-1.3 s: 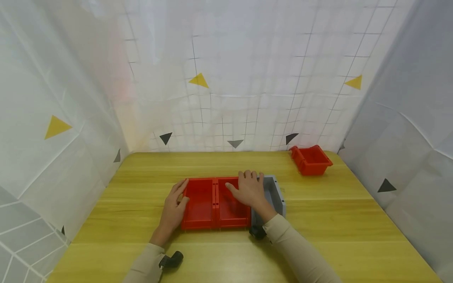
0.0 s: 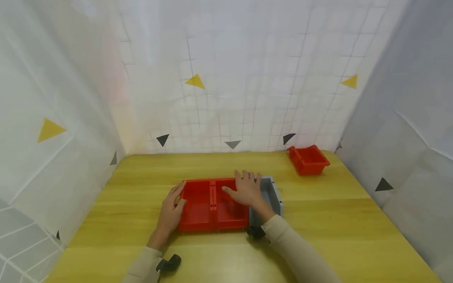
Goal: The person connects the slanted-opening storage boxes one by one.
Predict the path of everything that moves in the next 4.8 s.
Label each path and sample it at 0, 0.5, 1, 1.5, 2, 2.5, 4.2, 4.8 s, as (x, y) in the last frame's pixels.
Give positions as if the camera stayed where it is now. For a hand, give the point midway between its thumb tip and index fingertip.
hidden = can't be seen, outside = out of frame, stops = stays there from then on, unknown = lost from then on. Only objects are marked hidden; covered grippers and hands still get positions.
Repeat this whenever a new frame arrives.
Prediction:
red storage box: (309, 160) (309, 160) (309, 160) (309, 159) (301, 161) (304, 165) (308, 175) (303, 177)
right hand: (234, 179) (238, 177) (272, 157) (305, 163) (315, 167) (330, 164) (326, 170) (318, 163)

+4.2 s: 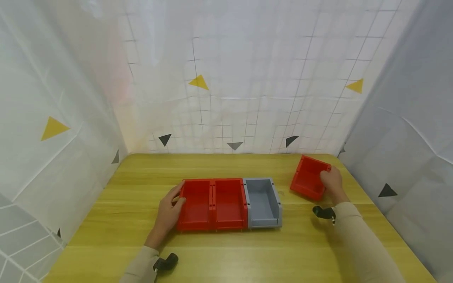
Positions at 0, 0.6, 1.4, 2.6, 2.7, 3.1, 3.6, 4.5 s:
red storage box: (311, 178) (306, 181) (296, 188) (294, 193) (294, 193) (293, 195) stops
right hand: (329, 174) (321, 167) (308, 170) (303, 176) (303, 177) (302, 179) (303, 180) (304, 183)

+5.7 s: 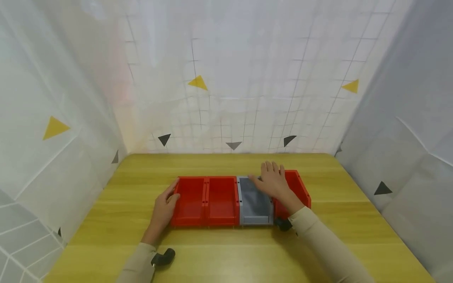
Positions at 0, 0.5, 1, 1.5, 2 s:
right hand: (261, 170) (260, 172) (259, 176) stops

